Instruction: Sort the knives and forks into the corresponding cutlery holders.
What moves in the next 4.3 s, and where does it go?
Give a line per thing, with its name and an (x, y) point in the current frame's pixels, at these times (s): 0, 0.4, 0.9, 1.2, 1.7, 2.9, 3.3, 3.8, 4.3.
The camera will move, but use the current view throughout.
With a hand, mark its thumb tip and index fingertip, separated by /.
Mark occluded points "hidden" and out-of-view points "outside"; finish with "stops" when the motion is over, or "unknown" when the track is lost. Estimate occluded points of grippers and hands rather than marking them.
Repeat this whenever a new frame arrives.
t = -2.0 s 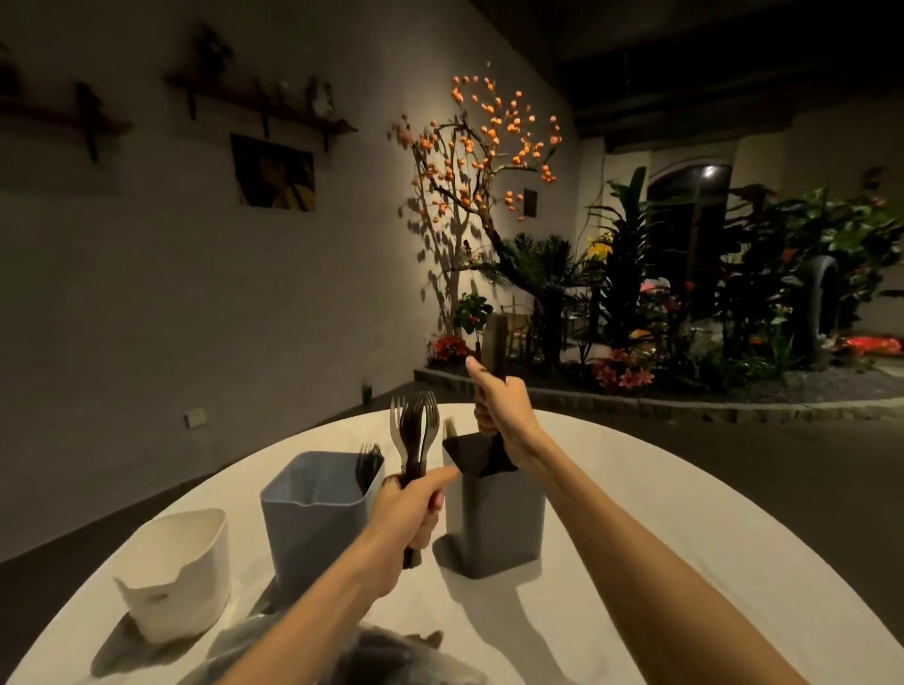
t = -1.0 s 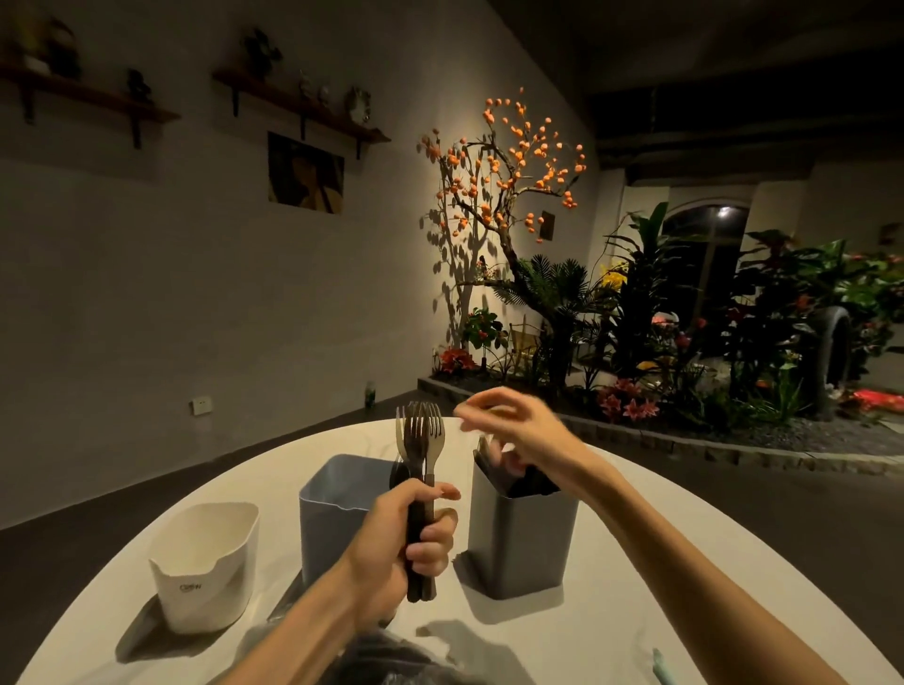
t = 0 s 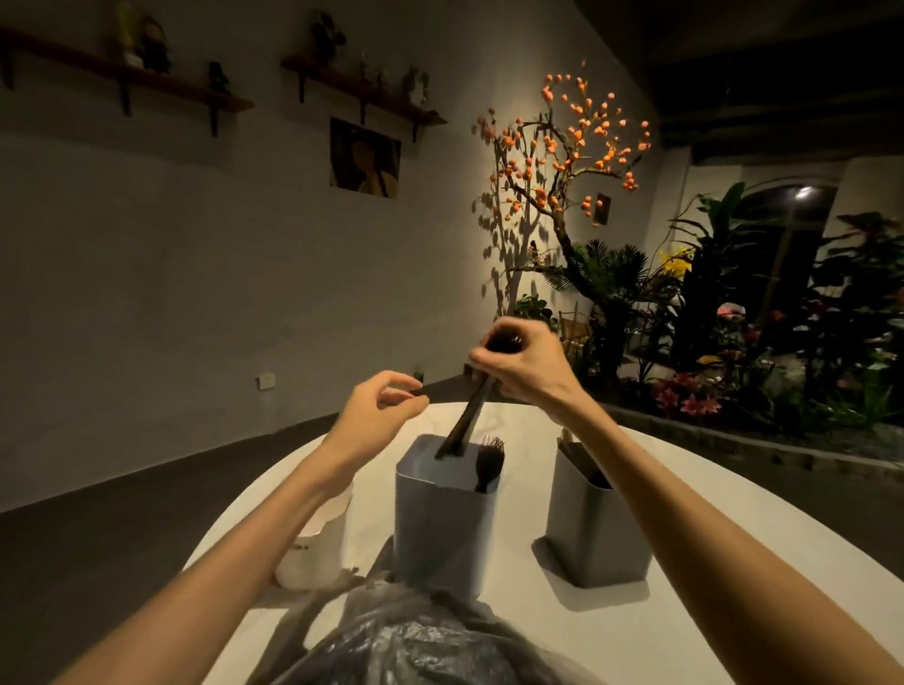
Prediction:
clear plastic bag of cutlery: (417, 647) (417, 647) (417, 647) outside outside outside outside outside outside
bunch of forks: (480, 393) (483, 475) (490, 470) stops
bunch of knives: hidden hidden hidden hidden hidden outside outside (779, 644) (647, 654)
left hand: (430, 395)/(427, 384) (414, 444)/(426, 439) (498, 523)/(517, 518) outside outside outside/(549, 573) (533, 626)/(518, 556) (586, 591)/(605, 597) outside/(641, 683)
right hand: (473, 356)/(481, 355) (456, 439)/(473, 439) (551, 479)/(567, 490) outside outside/(592, 649) outside outside outside (661, 666)/(644, 613)

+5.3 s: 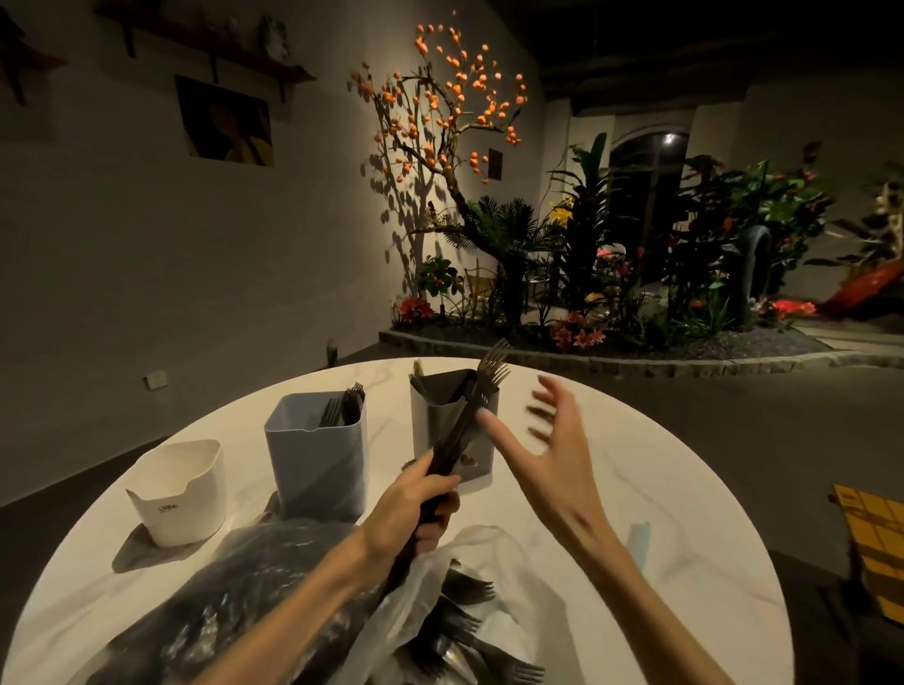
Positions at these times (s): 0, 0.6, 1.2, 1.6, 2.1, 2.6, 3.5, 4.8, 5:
bunch of knives: (438, 477) (436, 499) (448, 508) (443, 508) (444, 504) (435, 426) (458, 478) (243, 404) (229, 402)
bunch of forks: hidden (543, 448) (504, 458) (554, 470) (560, 484) (540, 478) (526, 496) (344, 351) (333, 364)
left hand: (456, 476)/(467, 474) (453, 471)/(475, 481) (466, 493)/(483, 506) (463, 492)/(482, 503) (455, 478)/(487, 495) (478, 423)/(451, 464) (496, 483)/(503, 494) (286, 406)/(266, 435) (270, 403)/(256, 431)
right hand: (478, 412)/(529, 373) (527, 430)/(508, 426) (492, 443)/(472, 456) (555, 438)/(529, 454) (559, 440)/(544, 454) (506, 436)/(520, 473) (477, 463)/(481, 441) (321, 298)/(335, 323) (302, 320)/(309, 340)

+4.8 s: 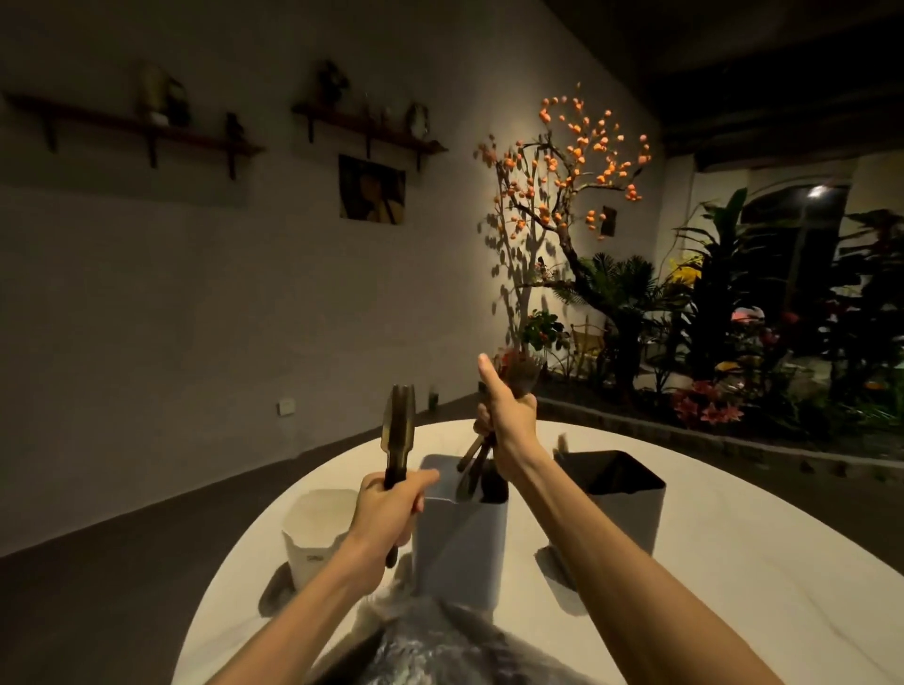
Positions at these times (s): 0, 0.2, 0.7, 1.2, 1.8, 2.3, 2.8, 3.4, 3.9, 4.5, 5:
clear plastic bag of cutlery: (431, 650) (431, 650) (431, 650) (431, 650) (431, 650) (431, 650) outside outside outside outside outside
bunch of knives: (397, 466) (381, 461) (403, 466) (563, 397) (584, 466) hidden hidden hidden hidden hidden hidden
bunch of forks: (499, 421) (481, 430) (479, 477) stops
bunch of forks: hidden hidden hidden hidden hidden hidden hidden outside outside (698, 624) (604, 630)
left hand: (436, 473)/(418, 504) (418, 465)/(404, 495) (443, 479)/(425, 502) (566, 513)/(560, 490) (560, 530)/(568, 525) (575, 558)/(583, 552) outside/(546, 666) outside/(518, 617) (504, 670)/(518, 564) (521, 501)/(532, 524) outside
right hand: (478, 362)/(488, 388) (451, 381)/(457, 401) (462, 374)/(468, 377) (555, 289)/(582, 348) (542, 415)/(555, 441) (596, 446)/(585, 456) outside outside outside (711, 653)/(713, 659) (610, 619)/(599, 589)

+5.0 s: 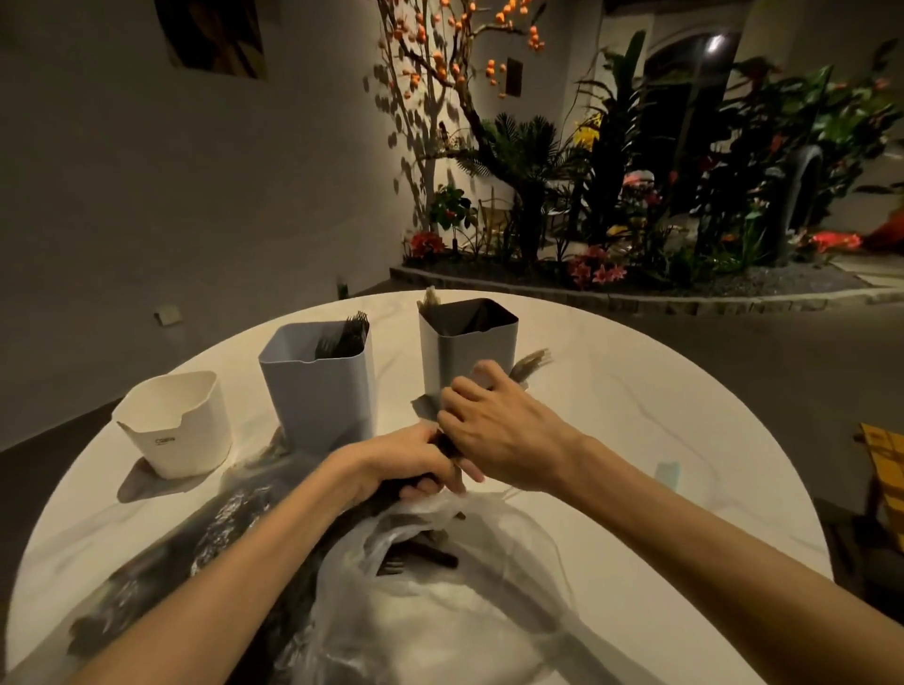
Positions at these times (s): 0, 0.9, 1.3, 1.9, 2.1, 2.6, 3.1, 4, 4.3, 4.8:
bunch of forks: (449, 445) (463, 447) (460, 444) (467, 451) (453, 459) (427, 438) (454, 458) stops
bunch of knives: hidden (515, 388) (516, 410) (547, 431) (600, 422) (505, 469) (551, 430) (542, 442) (547, 441) (552, 442)
left hand: (460, 487)/(466, 482) (492, 434)/(501, 451) (488, 434)/(503, 439) (496, 442)/(504, 462) (484, 427)/(491, 456) (450, 406)/(471, 415) (499, 447)/(510, 453) (489, 436)/(508, 455) (486, 433)/(494, 448) (496, 446)/(503, 457)
right hand: (455, 436)/(448, 414) (483, 383)/(465, 393) (534, 372)/(493, 375) (547, 373)/(523, 388) (615, 364)/(587, 384) (445, 431)/(446, 448) (522, 372)/(519, 390) (489, 408)/(490, 431) (489, 402)/(495, 418) (489, 410)/(498, 424)

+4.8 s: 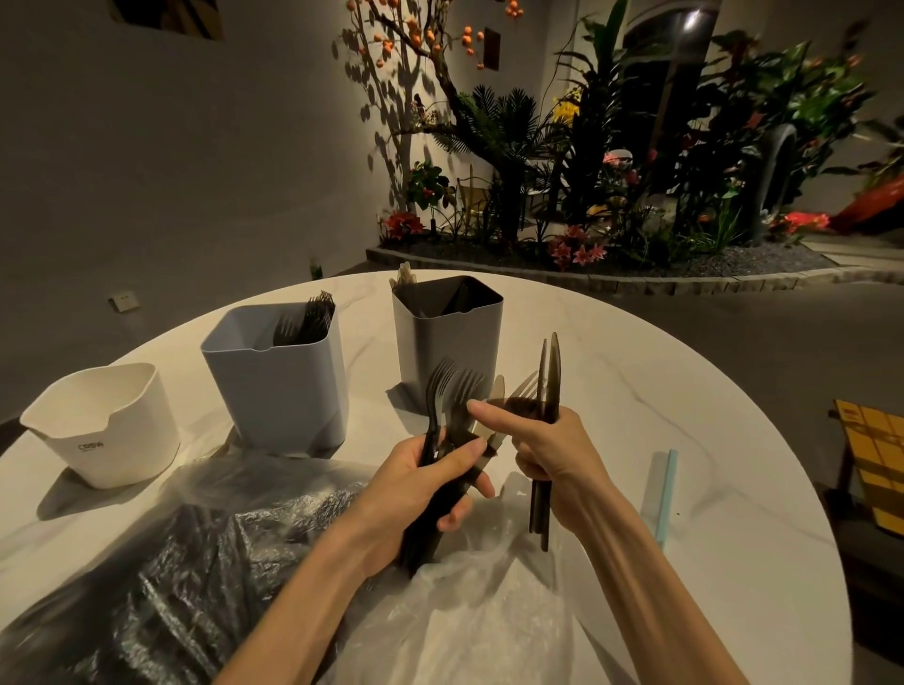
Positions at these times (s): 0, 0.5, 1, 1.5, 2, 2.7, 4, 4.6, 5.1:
bunch of forks: (442, 459) (442, 459) (445, 458) (414, 439) (415, 439) (435, 441) (449, 419) (340, 291) (331, 298)
bunch of knives: (545, 435) (574, 432) (624, 422) (555, 430) (545, 429) (544, 444) (554, 435) (467, 220) (411, 280)
left hand: (482, 443)/(490, 454) (485, 452)/(492, 468) (484, 460)/(491, 478) (447, 406)/(440, 448) (456, 416)/(477, 402) (499, 424)/(478, 466) (499, 405)/(476, 424) (382, 258)/(387, 324) (371, 281)/(364, 334)
right hand: (474, 402)/(484, 416) (507, 387)/(518, 397) (607, 352)/(584, 366) (536, 371)/(524, 406) (504, 367)/(524, 429) (495, 406)/(509, 453) (507, 403)/(522, 451) (444, 174)/(446, 229) (395, 236)/(405, 247)

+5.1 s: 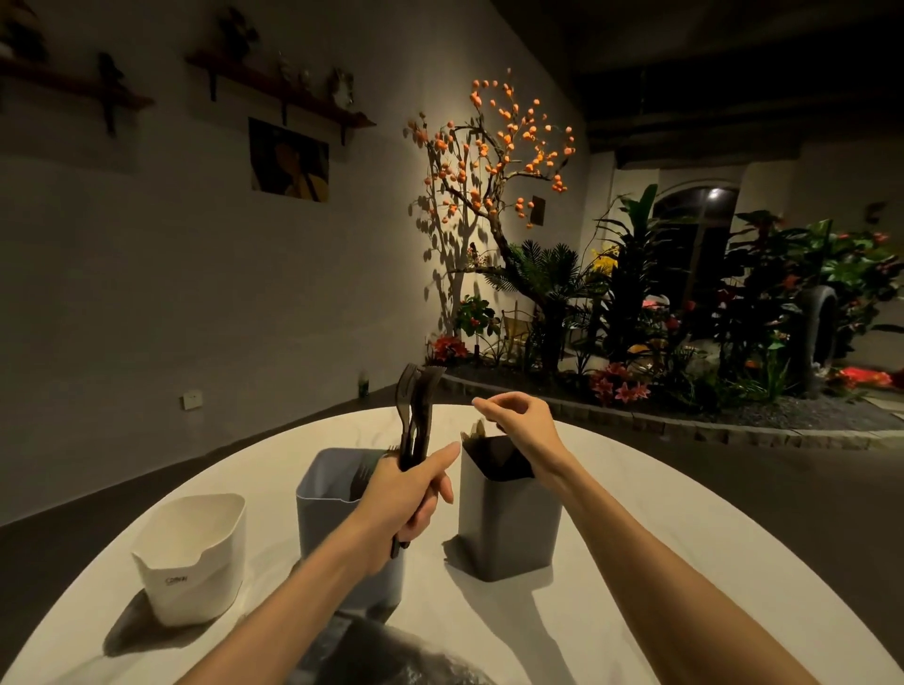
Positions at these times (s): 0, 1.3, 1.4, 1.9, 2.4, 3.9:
clear plastic bag of cutlery: (374, 657) (374, 657) (374, 657) (374, 657) outside outside
bunch of forks: (411, 452) (375, 470) stops
left hand: (457, 449)/(447, 500) (312, 456)/(326, 444) (311, 454)/(328, 442) (362, 608)/(374, 587) outside outside/(337, 571)
right hand: (473, 399)/(479, 407) (361, 377)/(368, 384) (375, 378)/(377, 385) (365, 534)/(386, 541) outside outside

